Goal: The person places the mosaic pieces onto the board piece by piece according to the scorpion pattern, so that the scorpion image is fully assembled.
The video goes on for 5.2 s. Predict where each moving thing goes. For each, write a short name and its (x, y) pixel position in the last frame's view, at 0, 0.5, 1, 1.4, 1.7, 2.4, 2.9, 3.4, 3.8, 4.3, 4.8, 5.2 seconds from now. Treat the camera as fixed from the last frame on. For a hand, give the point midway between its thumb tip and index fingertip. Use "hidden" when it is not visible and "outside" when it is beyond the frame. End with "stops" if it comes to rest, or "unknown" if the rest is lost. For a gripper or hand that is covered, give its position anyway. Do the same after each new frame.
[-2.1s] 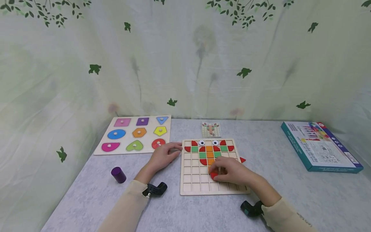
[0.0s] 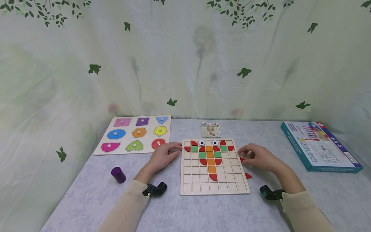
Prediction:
red triangle mosaic piece: (242, 160) (243, 160) (243, 160) (240, 160) (234, 164) (222, 174) (221, 178) stops
right hand: (234, 158) (236, 160) (236, 161) (233, 161) (227, 164) (217, 175) (215, 179) (215, 179) (215, 176) (230, 168) (241, 175) (241, 175)

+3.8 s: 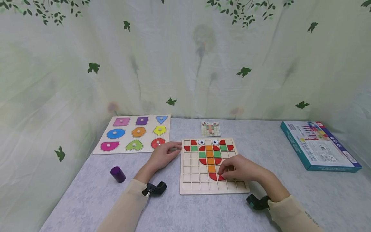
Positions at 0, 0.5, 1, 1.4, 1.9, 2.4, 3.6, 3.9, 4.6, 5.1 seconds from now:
red triangle mosaic piece: (247, 175) (247, 175) (247, 175) (247, 175) (245, 169) (244, 165) (239, 161) (235, 161) (225, 174) (223, 181)
right hand: (215, 176) (230, 168) (240, 174) (240, 174) (238, 168) (237, 165) (231, 161) (227, 163) (218, 176) (216, 184)

